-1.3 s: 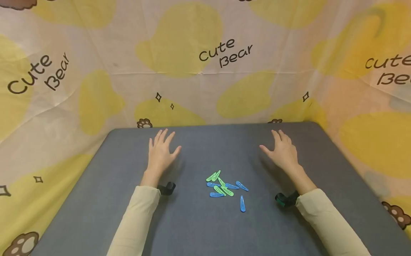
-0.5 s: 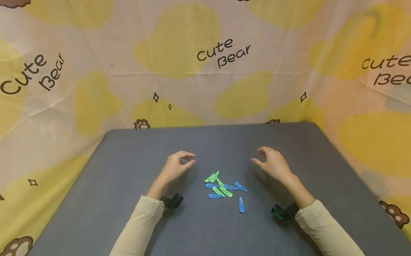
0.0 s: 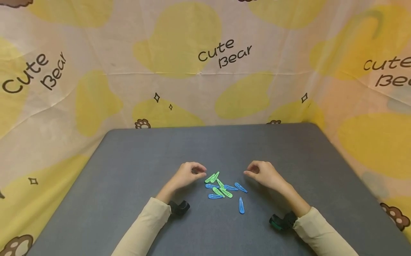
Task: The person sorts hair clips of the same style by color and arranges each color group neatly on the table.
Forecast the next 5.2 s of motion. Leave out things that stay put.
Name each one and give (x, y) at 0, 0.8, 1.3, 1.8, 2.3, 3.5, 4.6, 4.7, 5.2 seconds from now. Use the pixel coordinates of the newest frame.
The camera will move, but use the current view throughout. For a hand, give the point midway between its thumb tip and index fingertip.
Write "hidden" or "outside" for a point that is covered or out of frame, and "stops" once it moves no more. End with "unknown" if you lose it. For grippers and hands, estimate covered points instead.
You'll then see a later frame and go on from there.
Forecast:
green snap hair clip: (210, 178) (211, 177) (211, 177) (212, 177) (209, 171) (207, 152) stops
left hand: (203, 174) (210, 177) (210, 178) (209, 179) (208, 170) (204, 152) stops
right hand: (244, 173) (228, 192) (226, 194) stops

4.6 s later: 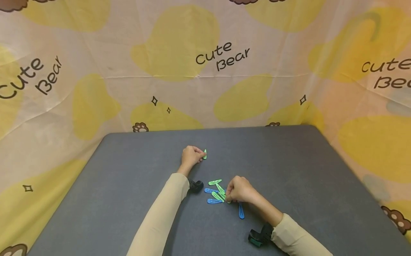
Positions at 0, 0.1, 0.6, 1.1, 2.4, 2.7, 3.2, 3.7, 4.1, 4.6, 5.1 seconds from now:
green snap hair clip: (223, 197) (223, 197) (224, 198) (225, 191) (216, 163) (214, 158) (212, 155) stops
right hand: (225, 200) (225, 200) (224, 200) (224, 193) (215, 166) (213, 161) (211, 158) stops

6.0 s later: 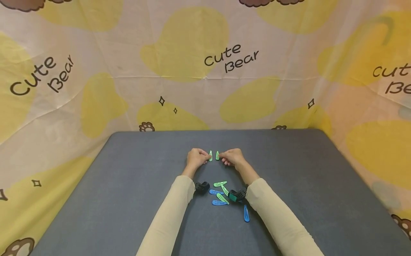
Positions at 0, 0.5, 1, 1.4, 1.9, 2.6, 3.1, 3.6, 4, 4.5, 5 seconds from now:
green snap hair clip: (225, 190) (225, 190) (225, 190) (225, 190) (225, 190) (226, 190) (226, 191) (226, 191) (226, 189) (226, 183) (226, 176)
right hand: (218, 157) (217, 162) (218, 169) (218, 174) (221, 182) (223, 189) (224, 191) (224, 191) (224, 189) (224, 184) (224, 177)

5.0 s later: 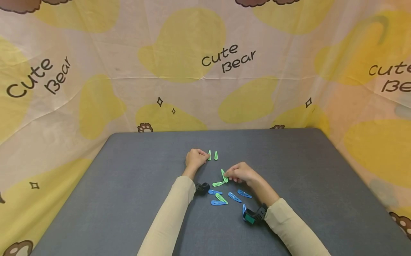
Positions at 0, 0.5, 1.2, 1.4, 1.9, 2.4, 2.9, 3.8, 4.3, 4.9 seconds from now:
green snap hair clip: (224, 176) (223, 169) (223, 161) (223, 159) (223, 157) stops
right hand: (223, 177) (221, 170) (222, 162) (222, 160) (222, 157) stops

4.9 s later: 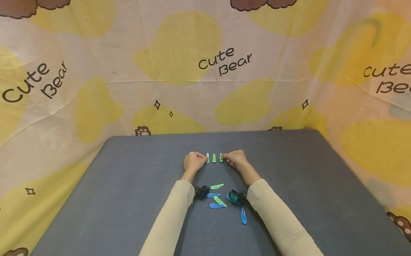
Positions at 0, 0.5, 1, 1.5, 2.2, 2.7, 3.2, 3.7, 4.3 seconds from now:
right hand: (221, 158) (221, 160) (221, 166) (219, 172) (220, 180) (221, 185) (220, 187) (221, 188) (224, 186)

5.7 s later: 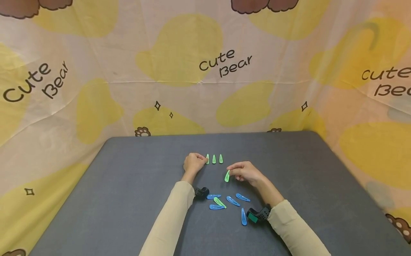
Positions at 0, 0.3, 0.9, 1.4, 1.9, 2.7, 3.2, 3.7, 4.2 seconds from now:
green snap hair clip: (227, 176) (228, 174) (229, 168) (231, 163) (229, 161) stops
right hand: (226, 173) (227, 172) (228, 165) (229, 159) (228, 156) stops

